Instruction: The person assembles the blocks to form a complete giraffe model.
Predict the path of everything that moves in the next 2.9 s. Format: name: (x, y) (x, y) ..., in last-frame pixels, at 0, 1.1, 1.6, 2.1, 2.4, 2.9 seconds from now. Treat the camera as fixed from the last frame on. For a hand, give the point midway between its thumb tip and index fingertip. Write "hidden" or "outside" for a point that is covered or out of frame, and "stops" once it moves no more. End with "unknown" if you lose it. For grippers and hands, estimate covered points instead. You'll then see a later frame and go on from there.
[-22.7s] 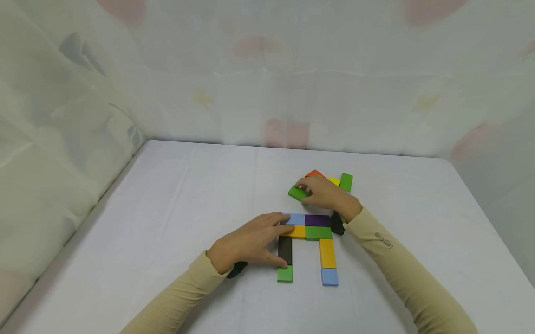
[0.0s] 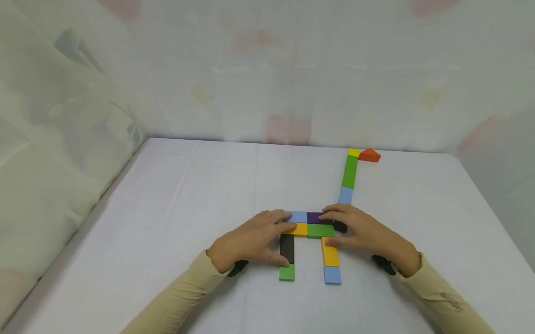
left hand: (287, 246) (261, 224) stops

